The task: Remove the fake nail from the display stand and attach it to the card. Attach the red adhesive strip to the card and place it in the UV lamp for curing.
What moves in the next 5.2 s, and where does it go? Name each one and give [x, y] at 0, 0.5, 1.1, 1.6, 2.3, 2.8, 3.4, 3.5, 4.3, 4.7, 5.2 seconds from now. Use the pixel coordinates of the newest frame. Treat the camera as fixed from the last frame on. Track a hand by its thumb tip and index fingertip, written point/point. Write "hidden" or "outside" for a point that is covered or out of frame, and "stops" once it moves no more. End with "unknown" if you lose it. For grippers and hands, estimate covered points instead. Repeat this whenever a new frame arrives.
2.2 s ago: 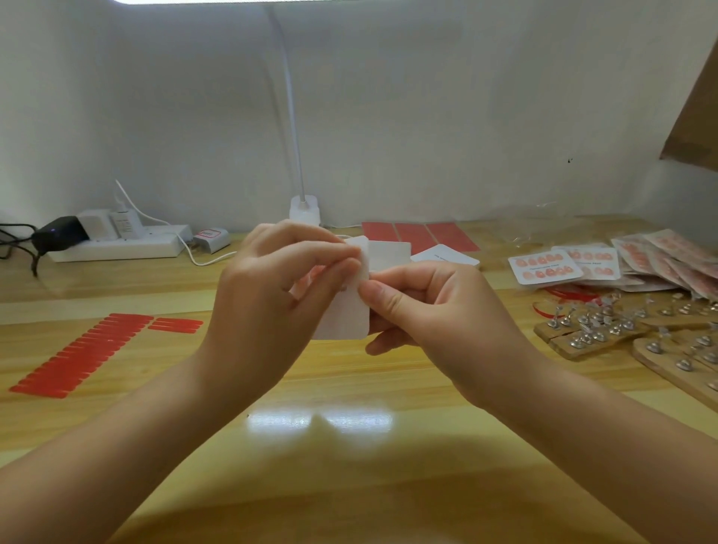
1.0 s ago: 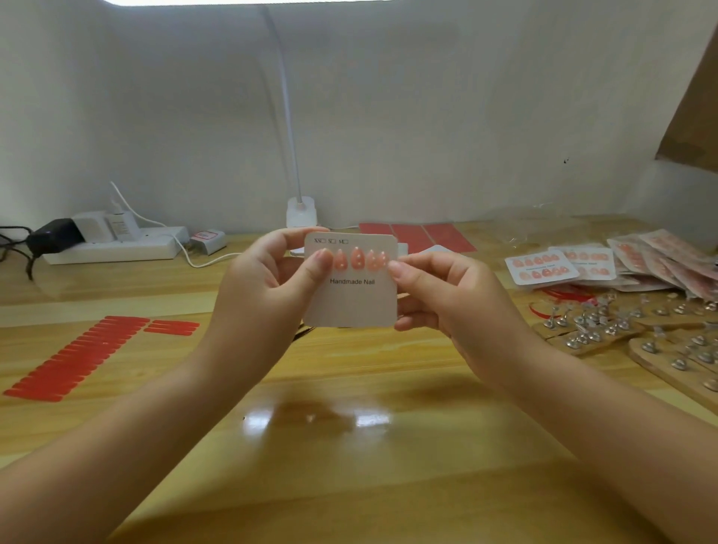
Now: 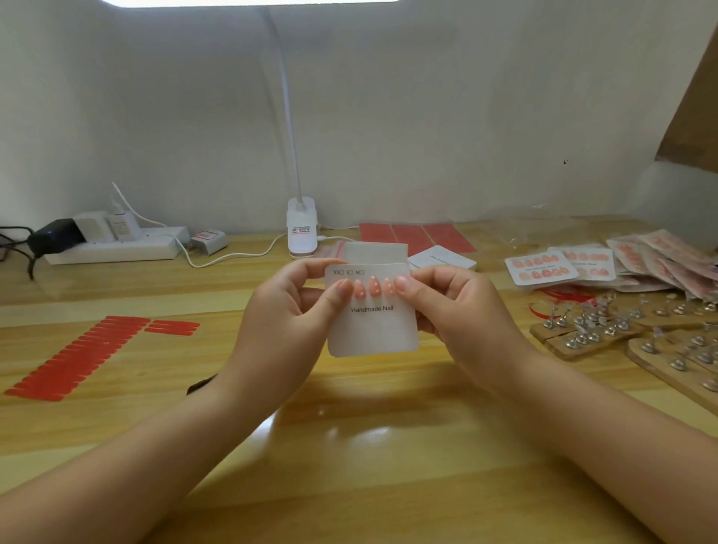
white card with pink fake nails: [371, 308] [371, 319] [364, 357] [358, 363] stops
clear sheet of red adhesive strips: [85, 356] [85, 356] [85, 356] [102, 349] [121, 341] [189, 235] hidden hidden [310, 313] [312, 319] [310, 322]
left hand: [351, 286]/[351, 263] [352, 292]/[348, 276] [346, 321]/[329, 326] [260, 292]/[238, 305] [215, 322]/[174, 323] [201, 251]/[186, 257] [321, 291]/[320, 217] [330, 296]/[328, 228] [365, 329]/[366, 234] [378, 328]/[376, 223] [372, 323]/[373, 206]
right hand: [396, 282]/[388, 289] [393, 294]/[389, 301] [402, 288]/[410, 309] [400, 291]/[408, 315] [397, 301]/[396, 268] [398, 305]/[392, 287] [377, 257]/[381, 233] [385, 255]/[384, 228] [372, 269]/[368, 253] [373, 277]/[376, 249] [381, 274]/[381, 270]

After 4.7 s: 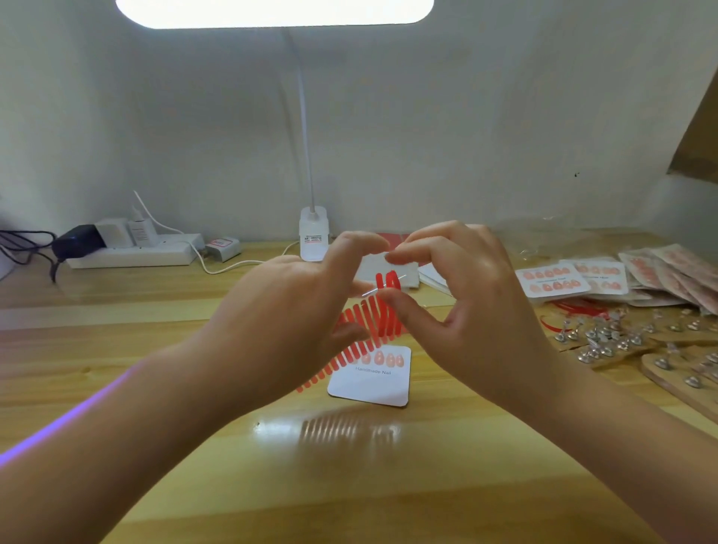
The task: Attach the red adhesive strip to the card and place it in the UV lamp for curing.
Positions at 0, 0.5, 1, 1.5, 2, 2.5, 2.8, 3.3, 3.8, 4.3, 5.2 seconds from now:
white card with pink fake nails: [371, 374] [371, 374] [371, 374] [371, 374] [371, 374] [371, 374] [371, 374] [372, 371] [372, 363] [362, 315] [382, 246]
clear sheet of red adhesive strips: [350, 334] [348, 337] [219, 242] [224, 309] [123, 330] stops
single red adhesive strip: hidden [392, 305] [374, 299] [366, 306] [377, 310] [368, 320] [371, 319] [339, 314] [344, 327] [340, 298] [357, 245]
left hand: [393, 338]/[391, 236] [387, 334]/[389, 219] [241, 234]/[208, 164] [236, 324]/[221, 308] [232, 282]/[215, 273] [374, 306]/[365, 310] [371, 317]/[371, 325] [337, 312]/[340, 319] [339, 331]/[344, 343] [342, 298]/[341, 312] [370, 267]/[371, 248]
right hand: [387, 289]/[390, 261] [395, 286]/[396, 281] [399, 278]/[397, 276] [395, 300]/[385, 291] [412, 317]/[393, 301] [405, 329]/[378, 312] [404, 331]/[368, 317] [372, 405]/[384, 342] [375, 411]/[393, 329] [398, 305]/[390, 310] [414, 241]/[413, 245]

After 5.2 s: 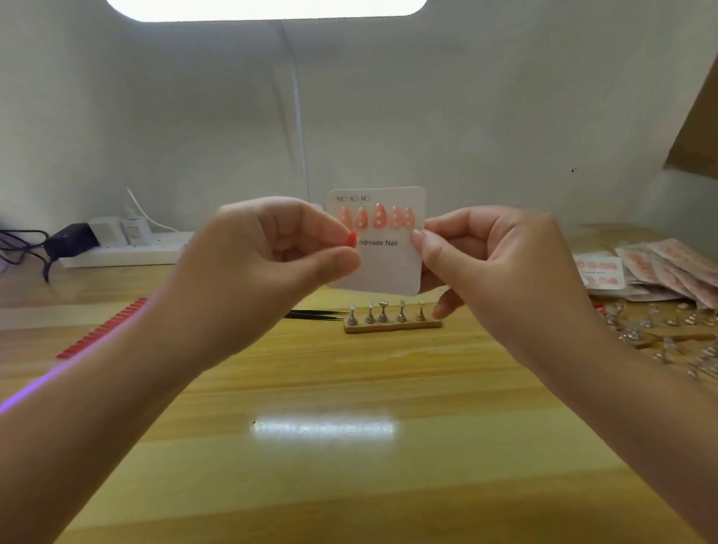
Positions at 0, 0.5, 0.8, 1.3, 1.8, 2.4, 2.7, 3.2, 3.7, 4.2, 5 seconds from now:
white card with pink fake nails: [377, 241] [367, 258] [363, 259] [357, 265] [348, 263] [344, 265] [340, 263] [350, 260] [358, 248] [358, 243] [363, 236]
single red adhesive strip: [351, 240] [367, 266] [369, 269] [364, 264] [368, 285] [370, 289] [369, 288] [366, 285] [360, 272] [356, 269] [362, 260]
left hand: [365, 263]/[366, 244] [382, 287]/[368, 268] [383, 264]/[376, 264] [375, 254]/[372, 256] [374, 274]/[371, 283] [374, 280]/[374, 291] [379, 284]/[370, 295] [371, 284]/[364, 267] [342, 275]/[333, 252] [328, 271]/[296, 247] [337, 264]/[325, 256]
right hand: [410, 236]/[409, 240] [398, 246]/[395, 256] [394, 247]/[391, 255] [395, 257]/[385, 257] [385, 257]/[377, 252] [381, 259]/[371, 253] [367, 287]/[361, 260] [372, 291]/[375, 264] [384, 276]/[390, 252] [385, 272]/[392, 248] [393, 267]/[391, 237]

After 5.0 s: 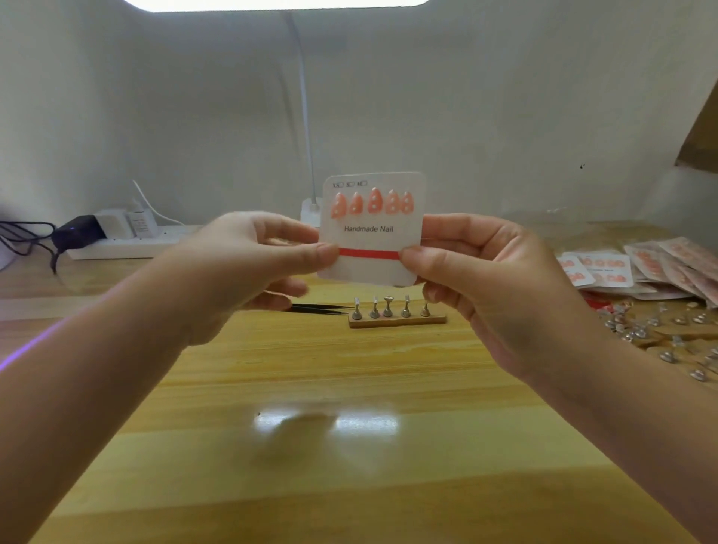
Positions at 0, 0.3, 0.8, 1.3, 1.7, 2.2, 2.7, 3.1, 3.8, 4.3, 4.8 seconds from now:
white card with pink fake nails: [370, 229] [373, 243] [367, 268] [366, 292] [367, 290] [368, 298] [370, 303] [370, 305] [351, 312] stops
single red adhesive strip: [368, 254] [371, 265] [365, 288] [360, 309] [363, 316] hidden hidden hidden hidden hidden hidden
left hand: [343, 257]/[331, 249] [337, 269]/[348, 273] [334, 275]/[345, 291] [363, 329]/[345, 284] [371, 327]/[361, 317] [374, 334]/[362, 327] [370, 329]/[358, 323] [364, 322]/[360, 320] [369, 331]/[366, 331] [372, 336]/[362, 339] [377, 333]/[378, 330]
right hand: [399, 261]/[398, 231] [408, 269]/[407, 243] [393, 295]/[396, 274] [384, 320]/[388, 317] [376, 325]/[381, 324] [372, 330]/[377, 325] [372, 328]/[375, 325] [374, 328]/[377, 321] [377, 325]/[375, 317] [374, 331]/[373, 327] [385, 322]/[380, 317]

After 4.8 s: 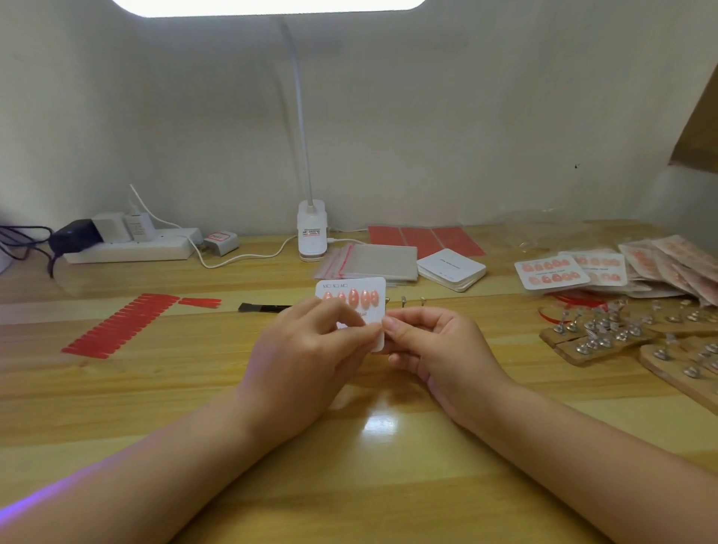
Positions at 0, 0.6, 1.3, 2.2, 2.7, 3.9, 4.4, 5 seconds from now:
white card with pink fake nails: [352, 314] [352, 318] [354, 313] [356, 293] [354, 288] [373, 309] [370, 317] [369, 322]
single red adhesive strip: hidden [344, 343] hidden hidden hidden [348, 316] [347, 319] [344, 325]
left hand: [373, 334]/[374, 331] [371, 344]/[364, 342] [368, 332]/[363, 338] [370, 317]/[362, 314] [360, 307]/[349, 320] [347, 263]/[361, 248] [346, 275]/[351, 253] [349, 286]/[355, 252]
right hand: [381, 323]/[377, 319] [374, 332]/[373, 327] [373, 329]/[374, 324] [376, 315]/[375, 308] [371, 312]/[370, 307] [374, 299]/[359, 284] [366, 306]/[357, 311] [359, 314]/[351, 315]

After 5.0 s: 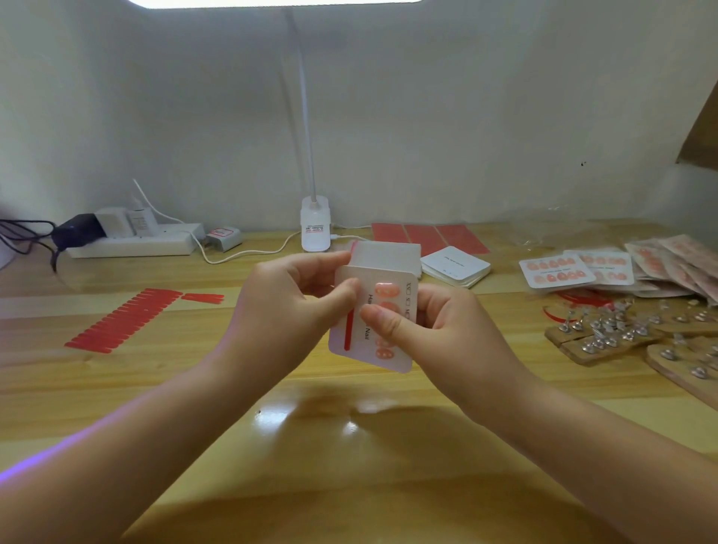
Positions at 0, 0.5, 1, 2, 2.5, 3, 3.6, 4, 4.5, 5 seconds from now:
white card with pink fake nails: [374, 319] [375, 318] [372, 322] [372, 325] [382, 310] [382, 310] [379, 310] [363, 303] [366, 254] [354, 262]
single red adhesive strip: [349, 322] [352, 316] [349, 322] [351, 323] [358, 313] [356, 314] [354, 314] [337, 305] [371, 275] [350, 285]
left hand: [354, 282]/[360, 248] [330, 276]/[356, 252] [339, 286]/[352, 257] [344, 285]/[353, 272] [355, 278]/[360, 259] [359, 284]/[357, 265] [360, 278]/[360, 262] [335, 253]/[339, 278] [350, 272]/[344, 254] [370, 281]/[334, 244]
right hand: [364, 311]/[356, 311] [368, 308]/[362, 309] [368, 311]/[356, 308] [365, 317]/[358, 324] [375, 299]/[370, 307] [384, 298]/[367, 299] [380, 300]/[368, 298] [383, 285]/[361, 289] [400, 277]/[382, 284] [380, 297]/[367, 308]

